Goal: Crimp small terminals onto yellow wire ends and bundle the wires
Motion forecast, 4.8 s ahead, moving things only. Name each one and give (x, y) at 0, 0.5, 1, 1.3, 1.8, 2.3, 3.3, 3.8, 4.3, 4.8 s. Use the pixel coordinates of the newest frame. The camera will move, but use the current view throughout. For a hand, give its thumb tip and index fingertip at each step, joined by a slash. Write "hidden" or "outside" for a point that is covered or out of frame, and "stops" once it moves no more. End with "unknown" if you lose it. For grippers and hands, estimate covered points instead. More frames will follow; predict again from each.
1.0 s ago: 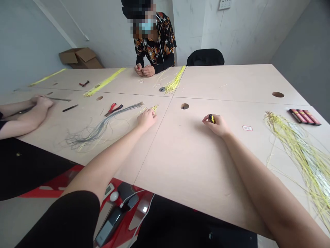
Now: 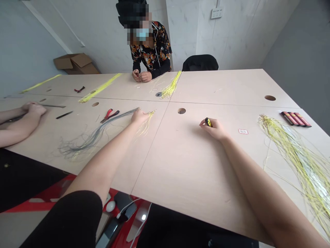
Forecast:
black and yellow hand tool: (208, 122) (209, 121) (209, 121) (209, 120) (223, 116) (212, 121) (209, 125) stops
single thin yellow wire: hidden hidden (142, 111) (150, 110) (208, 137) (202, 128) (198, 128) (198, 128) (196, 128) (199, 128)
left hand: (149, 116)/(147, 119) (151, 117)/(148, 119) (142, 109)/(143, 110) (149, 105)/(149, 107) (207, 134)/(207, 137) (198, 126)/(198, 128) (198, 124)/(197, 127) (197, 124)/(196, 127) (194, 125)/(191, 124) (199, 127)/(197, 130)
right hand: (201, 126)/(201, 128) (202, 126)/(201, 127) (201, 126)/(201, 127) (201, 125)/(201, 126) (213, 118)/(213, 118) (205, 127)/(202, 126) (202, 131)/(200, 130) (202, 130)/(201, 131) stops

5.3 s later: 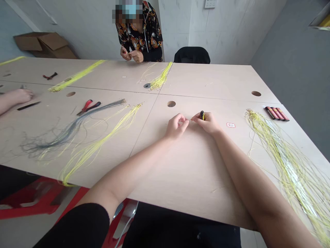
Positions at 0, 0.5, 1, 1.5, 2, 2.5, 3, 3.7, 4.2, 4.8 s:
left hand: (188, 121)/(184, 124) (187, 121)/(186, 123) (187, 120)/(189, 121) (187, 119)/(189, 122) (189, 125)/(187, 128) stops

